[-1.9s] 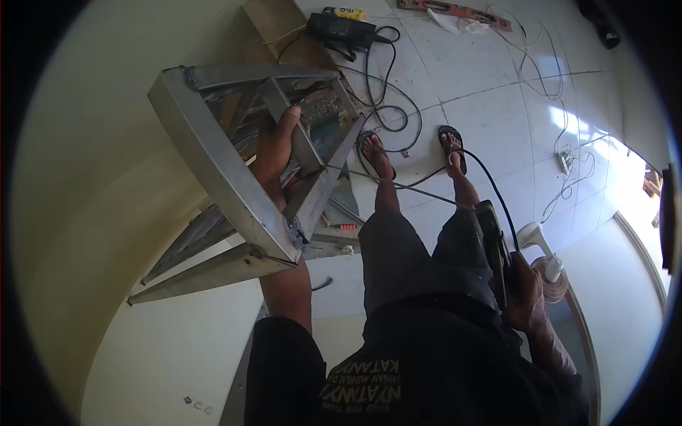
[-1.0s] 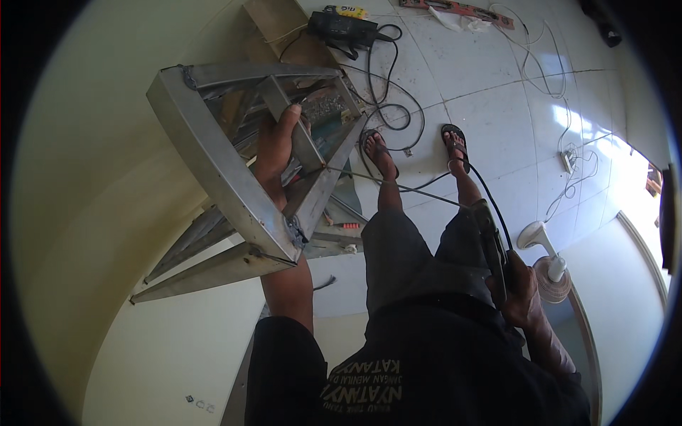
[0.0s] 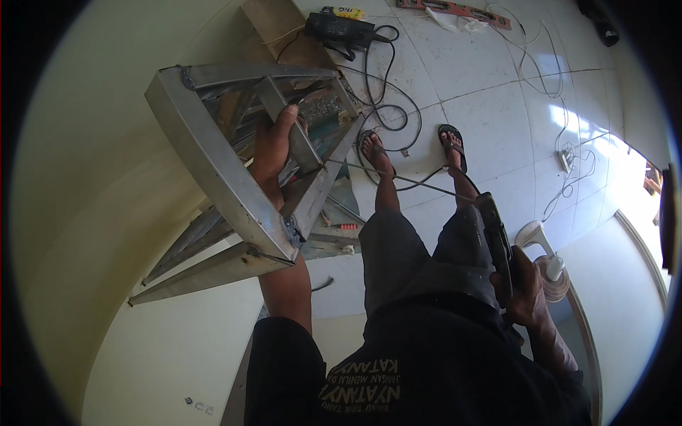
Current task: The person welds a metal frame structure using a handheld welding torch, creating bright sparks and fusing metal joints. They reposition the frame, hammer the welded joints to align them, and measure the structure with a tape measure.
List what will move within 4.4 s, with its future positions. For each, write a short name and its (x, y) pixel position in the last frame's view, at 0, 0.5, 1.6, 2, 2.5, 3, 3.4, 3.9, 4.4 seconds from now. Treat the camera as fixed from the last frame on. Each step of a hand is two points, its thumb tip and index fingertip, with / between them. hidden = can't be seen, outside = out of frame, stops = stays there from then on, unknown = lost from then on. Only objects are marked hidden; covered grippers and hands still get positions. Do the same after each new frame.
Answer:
left hand: (293, 109)/(301, 122) (294, 109)/(300, 123) (293, 110)/(300, 124) (292, 109)/(297, 123) (290, 109)/(299, 125) (289, 108)/(280, 101) (294, 112)/(291, 115) (291, 108)/(298, 122) (290, 110)/(295, 120)

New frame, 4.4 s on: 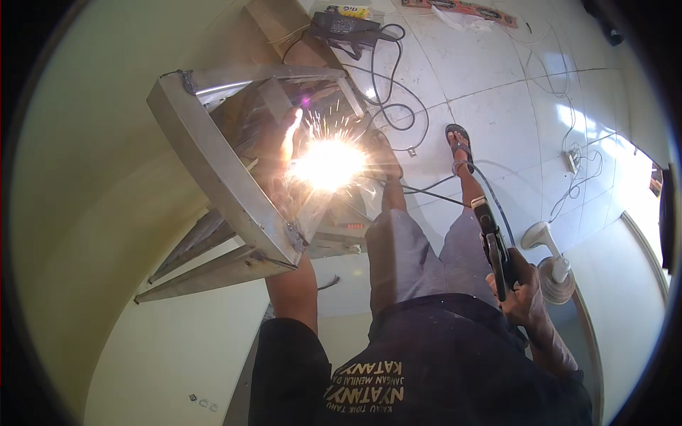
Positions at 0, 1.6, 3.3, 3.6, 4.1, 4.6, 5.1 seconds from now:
black welding electrode holder with rod: (493, 244) (493, 212) (480, 211) (473, 227) stops
steel tube frame: (262, 167) (281, 136) (284, 137) (282, 133) stops
left hand: (295, 110)/(300, 119) (279, 113)/(281, 131) (282, 114)/(281, 135) (281, 113)/(281, 133) (283, 117)/(282, 132) (283, 118)/(282, 133) (276, 114)/(280, 136)
right hand: (504, 278)/(505, 262) (500, 243)/(503, 233) (487, 241)/(491, 228) (483, 253)/(485, 236) stops

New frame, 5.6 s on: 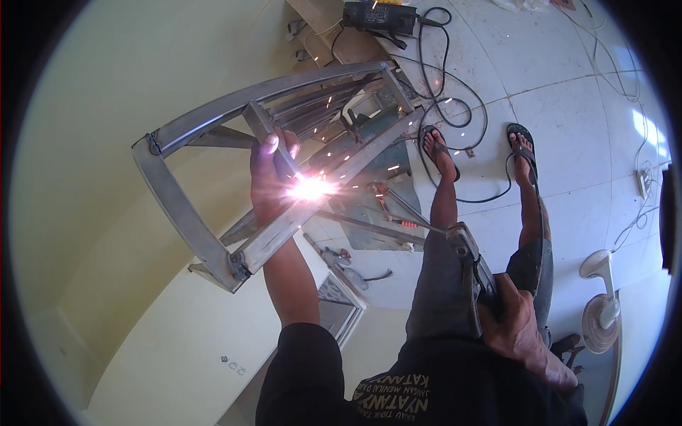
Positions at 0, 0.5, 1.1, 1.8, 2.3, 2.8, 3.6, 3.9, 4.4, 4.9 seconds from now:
black welding electrode holder with rod: (475, 268) (482, 265) (477, 270) (473, 270) (472, 270) (492, 252) (481, 269) (481, 271) (485, 266) (511, 260)
steel tube frame: (276, 150) (275, 150) (275, 151) (275, 151) (274, 151) (271, 151) (278, 153) (286, 153) (290, 148) (294, 153)
right hand: (481, 305)/(491, 289) (486, 302)/(497, 289) (480, 306)/(491, 287) (478, 306)/(488, 287) (477, 307)/(487, 288) (495, 292)/(503, 278) (486, 305)/(495, 293) (483, 307)/(492, 293) (489, 305)/(497, 296) (499, 299)/(511, 286)

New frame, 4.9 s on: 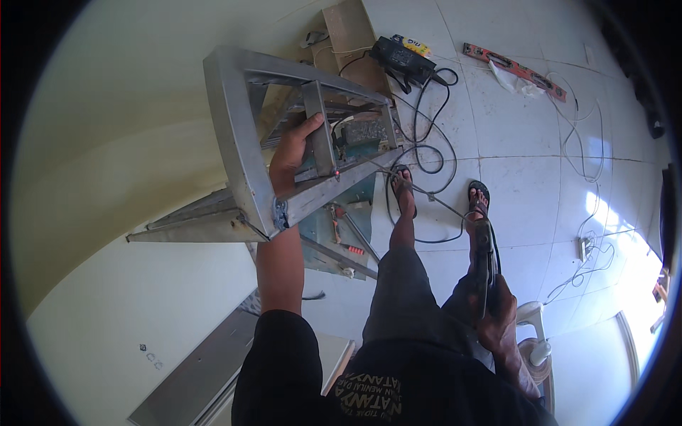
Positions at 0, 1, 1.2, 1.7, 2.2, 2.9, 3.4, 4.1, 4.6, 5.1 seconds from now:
black welding electrode holder with rod: (485, 266) (546, 264) (567, 246) (582, 236) (612, 177) (493, 15) (449, 32) (501, 22) (493, 33) (493, 35)
steel tube frame: (293, 147) (302, 157) (282, 168) (276, 168) (276, 168) (278, 184) (294, 184) (303, 175) (323, 167) (327, 171)
left hand: (317, 113)/(324, 120) (301, 133)/(291, 128) (313, 185)/(293, 179) (370, 272)/(365, 269) (331, 249)/(326, 243) (207, 222)/(221, 237) (213, 222)/(226, 231) (315, 312)/(315, 309) (323, 112)/(303, 120) (293, 133)/(289, 110)
right hand: (475, 294)/(482, 288) (526, 280)/(529, 282) (550, 261)/(552, 266) (569, 265)/(571, 262) (602, 216)/(604, 216) (533, 35)/(528, 29) (485, 33)/(479, 27) (524, 48)/(513, 38) (505, 52)/(502, 47) (508, 55)/(503, 49)

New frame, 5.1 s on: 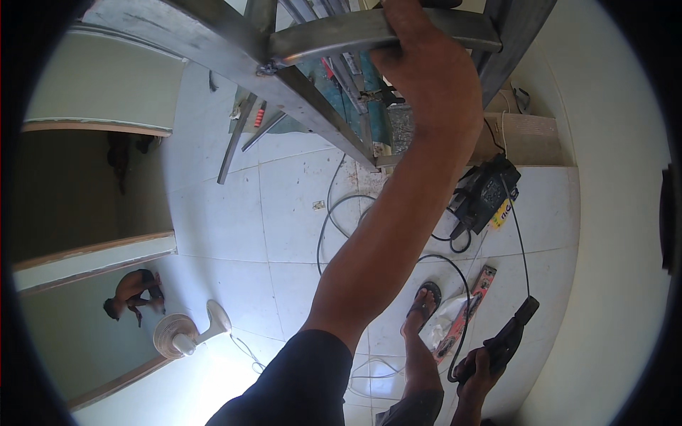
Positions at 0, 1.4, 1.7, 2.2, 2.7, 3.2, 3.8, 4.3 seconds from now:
black welding electrode holder with rod: (508, 335) (517, 340) (520, 341) (524, 344) (522, 350) (500, 346) (519, 357) (526, 362)
steel tube frame: (320, 59) (319, 42) (318, 42) (320, 39) (312, 44) (395, 71) (384, 19) (350, 4)
left hand: outside outside/(391, 11) outside/(387, 11) outside/(391, 12) outside/(378, 4) (440, 112)/(412, 84) (419, 41)/(391, 31) (399, 53)/(395, 43)
right hand: (482, 349)/(489, 341) (492, 355)/(500, 347) (495, 356)/(503, 350) (498, 360)/(505, 353) (497, 362)/(505, 353) (484, 351)/(486, 346) (496, 368)/(498, 365) (504, 375)/(506, 369)

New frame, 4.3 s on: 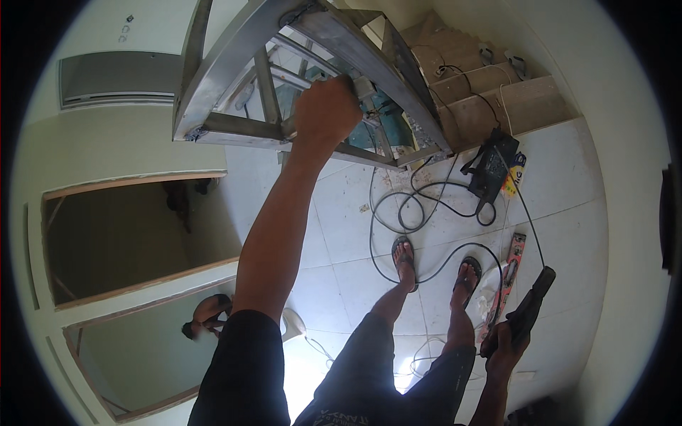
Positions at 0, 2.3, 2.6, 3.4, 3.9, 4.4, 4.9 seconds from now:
black welding electrode holder with rod: (525, 311) (562, 332) (547, 339) (419, 247) (460, 299) (524, 366) (552, 225)
steel tube frame: (309, 85) (295, 94) (295, 87) (293, 89) (290, 85) (297, 88) (309, 99)
left hand: (346, 106)/(344, 98) (331, 91)/(344, 97) (348, 86)/(361, 87) (366, 93)/(376, 97) (366, 99)/(369, 98) (411, 122)/(387, 99) (385, 105)/(383, 63)
right hand: (503, 323)/(508, 318) (530, 351)/(539, 340) (509, 365)/(523, 351) (399, 301)/(419, 287) (430, 337)/(446, 333) (487, 383)/(500, 374) (534, 236)/(535, 228)

